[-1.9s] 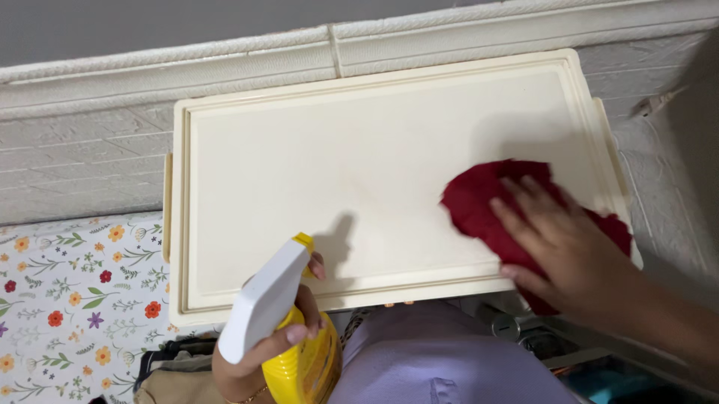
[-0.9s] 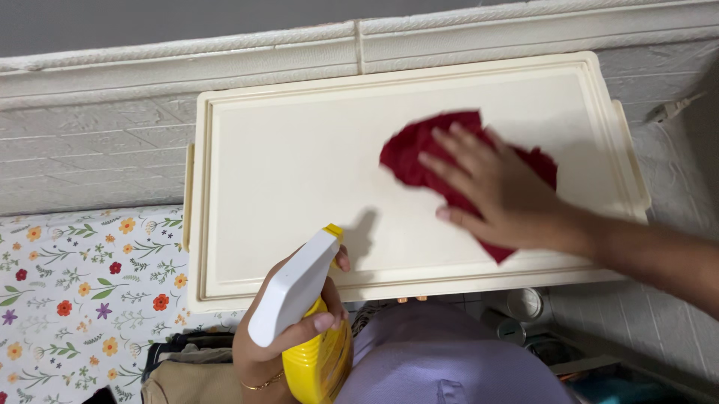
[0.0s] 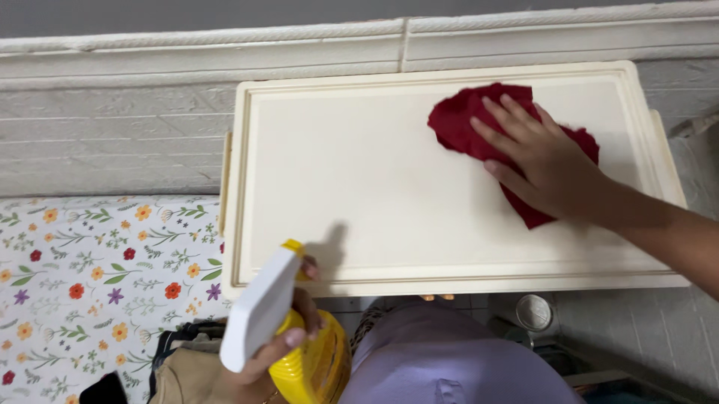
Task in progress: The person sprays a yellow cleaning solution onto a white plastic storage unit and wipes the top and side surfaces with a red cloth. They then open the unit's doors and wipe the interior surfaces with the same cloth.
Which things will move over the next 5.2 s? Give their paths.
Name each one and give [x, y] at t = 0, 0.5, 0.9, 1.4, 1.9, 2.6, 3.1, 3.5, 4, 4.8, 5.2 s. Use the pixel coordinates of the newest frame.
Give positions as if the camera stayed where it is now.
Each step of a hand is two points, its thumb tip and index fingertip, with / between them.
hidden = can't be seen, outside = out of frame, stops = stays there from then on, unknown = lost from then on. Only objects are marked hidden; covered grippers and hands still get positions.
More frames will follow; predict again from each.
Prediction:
yellow spray bottle with white head: [288, 333] [269, 340] [264, 338] [272, 333] [273, 327] [256, 329] [252, 336] [225, 347] [226, 387] outside outside
dark red cloth: [508, 144] [421, 152] [433, 241] [458, 169] [361, 122] [410, 206] [341, 113] [280, 188] [301, 286] [438, 251] [371, 248]
left hand: [307, 330]/[310, 265] [269, 326]/[269, 273] [267, 316]/[269, 263] [277, 320]/[272, 261] [291, 322]/[283, 262] [264, 330]/[258, 273] [253, 341]/[255, 278] [218, 376]/[237, 304] outside/[237, 349] outside/[277, 361] outside/[249, 354]
right hand: [487, 168]/[476, 121] [404, 191]/[382, 133] [442, 293]/[390, 249] [442, 192]/[421, 144] [349, 156]/[322, 107] [409, 243]/[367, 204] [323, 140]/[303, 93] [277, 231]/[239, 179] [319, 327]/[264, 312] [449, 287]/[383, 271] [373, 289]/[327, 266]

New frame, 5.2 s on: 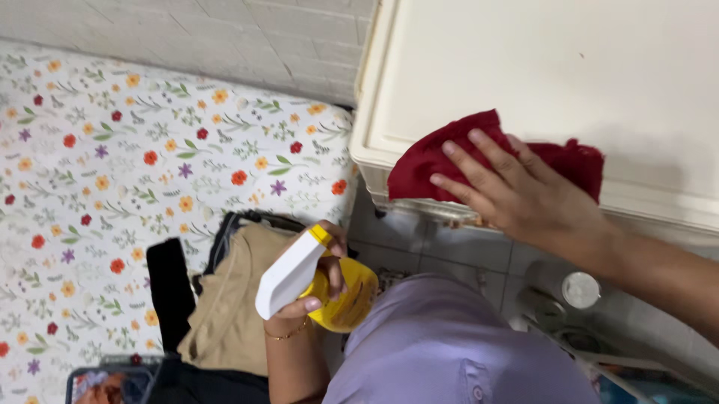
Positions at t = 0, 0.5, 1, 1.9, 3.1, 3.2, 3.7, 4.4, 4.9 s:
yellow spray bottle with white head: [318, 284] [282, 270] [292, 256] [408, 257] [416, 248] [413, 247] [395, 254] [326, 248] [299, 240]
dark red cloth: [489, 164] [374, 168] [392, 160] [501, 182] outside outside [591, 206] [577, 199] [528, 192]
left hand: [315, 304]/[333, 241] [283, 282]/[310, 232] [292, 271]/[319, 221] [416, 268]/[433, 217] [422, 259]/[447, 218] [419, 258]/[443, 217] [401, 263]/[427, 217] [330, 251]/[342, 207] [311, 247]/[323, 202]
right hand: [473, 210]/[436, 172] [361, 197]/[329, 171] [373, 186]/[352, 164] [479, 205]/[460, 184] [689, 244]/[705, 225] [697, 248]/[718, 225] [543, 209]/[556, 216] [535, 210]/[532, 207] [491, 205]/[486, 198]

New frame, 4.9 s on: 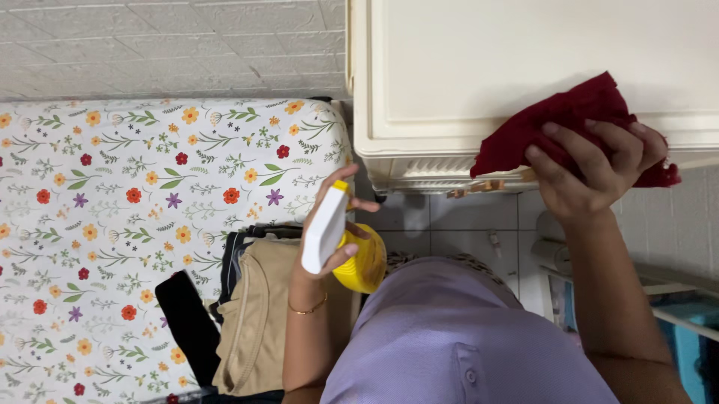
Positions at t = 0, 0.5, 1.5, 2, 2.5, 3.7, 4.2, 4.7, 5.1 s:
yellow spray bottle with white head: [343, 241] [356, 245] [400, 263] [355, 271] [339, 288] [343, 271] [343, 267] [344, 264] [347, 263]
dark red cloth: [573, 132] [481, 140] [524, 127] [541, 175] [420, 168] [410, 167] [416, 153] [418, 171] [433, 181]
left hand: [358, 246]/[357, 196] [381, 256]/[384, 201] [415, 265]/[401, 203] [373, 272]/[362, 212] [364, 291]/[360, 240] [366, 272]/[360, 224] [365, 268]/[360, 220] [367, 266]/[356, 213] [370, 262]/[363, 210]
right hand: [533, 156]/[526, 150] [451, 164]/[437, 155] [496, 153]/[484, 138] [554, 185]/[557, 169] [414, 177]/[398, 163] [385, 178]/[383, 171] [394, 161]/[393, 158] [397, 184]/[394, 179] [411, 188]/[410, 184]

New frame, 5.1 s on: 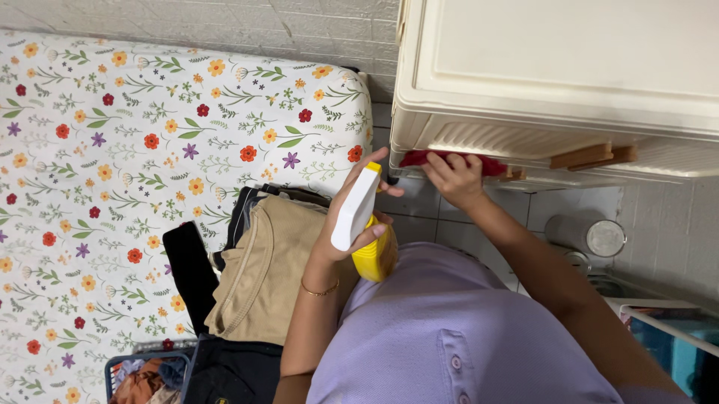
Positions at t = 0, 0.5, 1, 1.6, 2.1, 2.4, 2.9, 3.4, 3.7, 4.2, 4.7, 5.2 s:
yellow spray bottle with white head: [364, 223] [375, 219] [381, 218] [383, 220] [380, 220] [384, 220] [382, 221] [393, 220] [396, 218] [409, 219] [407, 221] [384, 221]
dark red cloth: [452, 162] [480, 136] [458, 154] [458, 139] [509, 146] [453, 137] [539, 156] [488, 150] [545, 164] [602, 171] [587, 188] [466, 141]
left hand: [387, 225]/[386, 174] [397, 223]/[398, 170] [403, 222]/[404, 166] [403, 224]/[406, 171] [401, 224]/[405, 174] [407, 226]/[409, 188] [407, 228]/[410, 186] [415, 227]/[421, 184] [420, 226]/[426, 179] [431, 226]/[436, 186] [428, 230]/[439, 177] [404, 222]/[401, 165]
right hand: [429, 167]/[428, 162] [446, 141]/[452, 138] [434, 162]/[431, 155] [434, 143]/[435, 137] [491, 149]/[502, 150] [430, 145]/[439, 144] [534, 149]/[539, 156] [464, 153]/[475, 152] [528, 160]/[543, 163] [594, 163]/[602, 162] [579, 181]/[594, 182] [441, 148]/[449, 148]

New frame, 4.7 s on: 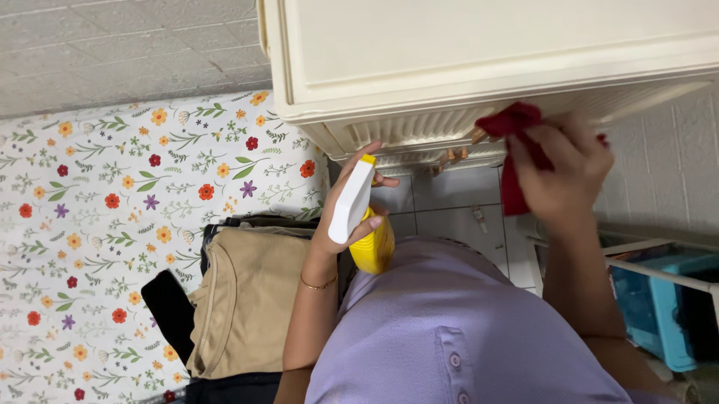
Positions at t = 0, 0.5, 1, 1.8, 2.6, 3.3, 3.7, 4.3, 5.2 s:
yellow spray bottle with white head: [362, 215] [340, 221] [338, 221] [342, 221] [345, 218] [349, 215] [349, 215] [356, 213] [357, 212]
dark red cloth: [524, 144] [402, 127] [411, 148] [408, 142] [412, 146] [415, 133] [419, 141] [423, 147] [427, 125]
left hand: [383, 219]/[382, 167] [359, 217]/[345, 163] [358, 218]/[349, 178] [363, 219]/[357, 177] [368, 217]/[361, 173] [372, 215]/[366, 171] [372, 215]/[366, 174] [378, 214]/[371, 172] [385, 209]/[371, 161]
right hand: [514, 139]/[528, 136] [381, 138]/[387, 136] [389, 155]/[390, 149] [385, 149]/[386, 144] [390, 152]/[392, 148] [391, 142]/[394, 139] [399, 152]/[403, 149] [399, 153]/[400, 150] [410, 134]/[419, 133]

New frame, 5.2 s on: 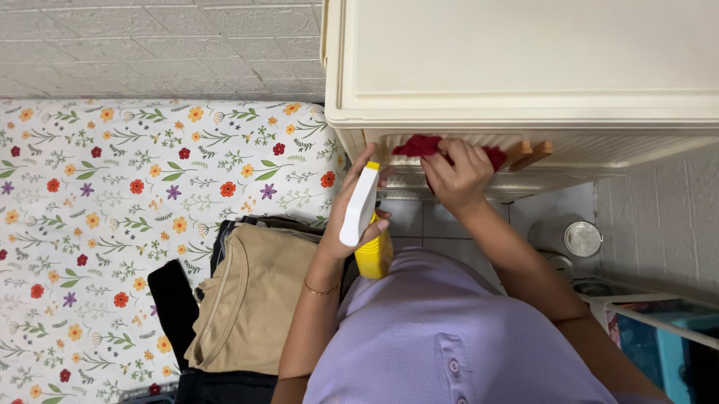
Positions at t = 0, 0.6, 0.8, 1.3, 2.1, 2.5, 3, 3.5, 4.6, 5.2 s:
yellow spray bottle with white head: [366, 221] [366, 218] [367, 215] [373, 216] [375, 220] [374, 220] [377, 219] [380, 216] [384, 218] [387, 218]
dark red cloth: [440, 150] [443, 160] [442, 145] [446, 160] [440, 151] [442, 172] [442, 151] [448, 169] [445, 166] [452, 164]
left hand: [393, 221]/[386, 176] [390, 215]/[378, 159] [389, 212]/[377, 157] [393, 212]/[386, 160] [396, 220]/[391, 168] [396, 220]/[391, 175] [399, 219]/[395, 179] [401, 217]/[392, 168] [405, 215]/[398, 186] [409, 218]/[403, 187]
right hand: [423, 156]/[432, 156] [422, 160]/[432, 161] [425, 155]/[434, 153] [425, 166]/[434, 165] [435, 155]/[444, 153] [427, 173]/[431, 170] [437, 154]/[448, 154] [432, 170]/[438, 166] [444, 169]/[450, 166] [449, 164]/[456, 164]

